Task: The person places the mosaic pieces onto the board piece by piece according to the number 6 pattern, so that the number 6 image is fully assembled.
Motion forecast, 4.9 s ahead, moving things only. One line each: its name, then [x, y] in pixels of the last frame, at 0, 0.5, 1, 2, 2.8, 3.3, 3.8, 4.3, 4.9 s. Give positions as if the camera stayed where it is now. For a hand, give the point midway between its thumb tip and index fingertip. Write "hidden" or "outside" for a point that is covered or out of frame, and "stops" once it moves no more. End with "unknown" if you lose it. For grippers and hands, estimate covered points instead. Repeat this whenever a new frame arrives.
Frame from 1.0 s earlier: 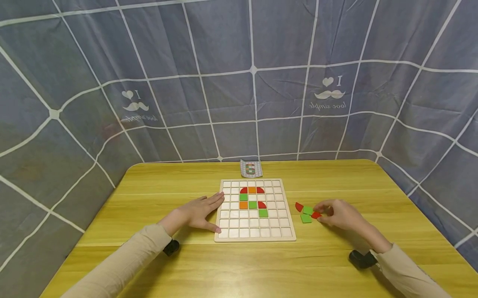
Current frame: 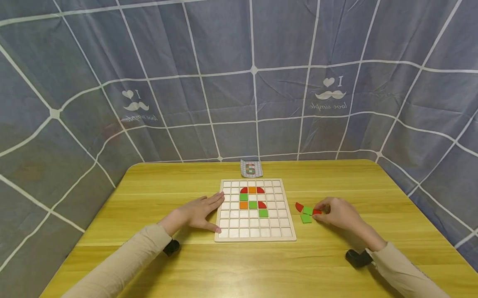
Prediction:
red quarter-circle mosaic piece: [317, 213] [314, 210] [301, 208] [272, 215] [265, 219] stops
right hand: [311, 214] [308, 213] [295, 211] [267, 219] [259, 223] [258, 224] [258, 225] [262, 221] [286, 210]

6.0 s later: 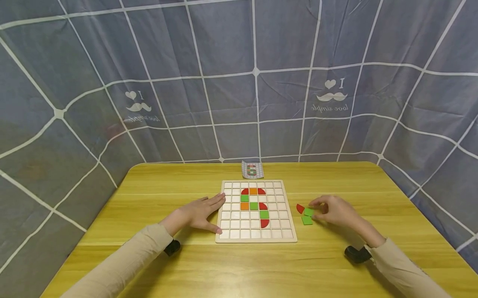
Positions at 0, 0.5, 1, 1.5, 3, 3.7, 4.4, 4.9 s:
green square mosaic piece: [308, 212] [308, 212] [308, 212] [307, 210] [270, 214] [257, 219] stops
right hand: [309, 213] [308, 214] [308, 214] [307, 211] [268, 217] [255, 223] stops

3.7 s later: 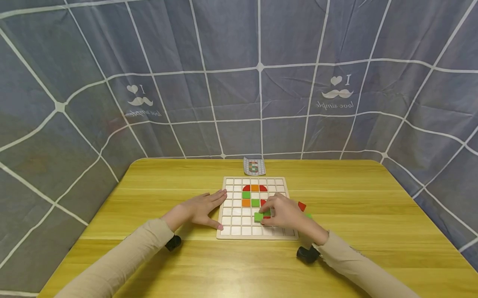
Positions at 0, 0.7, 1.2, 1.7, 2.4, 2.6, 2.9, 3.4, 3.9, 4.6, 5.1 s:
right hand: [257, 220] [255, 222] [256, 222] [257, 220] [277, 207] [284, 204] [293, 201] [298, 204] [300, 208] stops

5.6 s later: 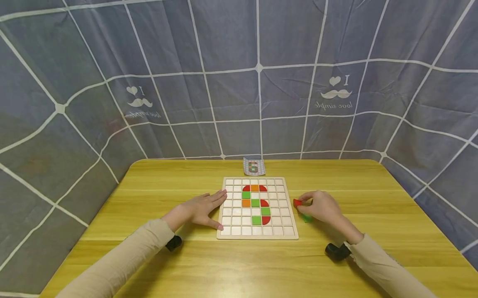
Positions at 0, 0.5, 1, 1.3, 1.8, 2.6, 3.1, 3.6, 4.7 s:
red quarter-circle mosaic piece: [297, 203] [284, 202] [268, 205] [259, 207] [253, 212] [246, 218] stops
right hand: [294, 206] [281, 206] [265, 208] [256, 211] [250, 216] [244, 222] [243, 222] [244, 222] [290, 209]

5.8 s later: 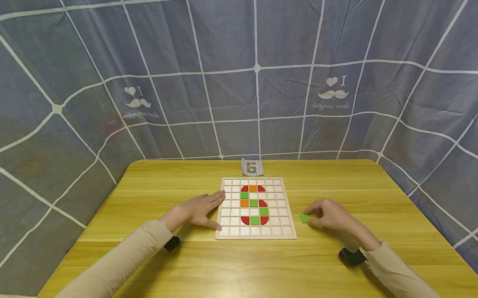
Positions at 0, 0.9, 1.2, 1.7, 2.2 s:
green square mosaic piece: [305, 218] [298, 214] [289, 209] [272, 207] hidden
right hand: [303, 220] [296, 215] [286, 212] [267, 211] unknown

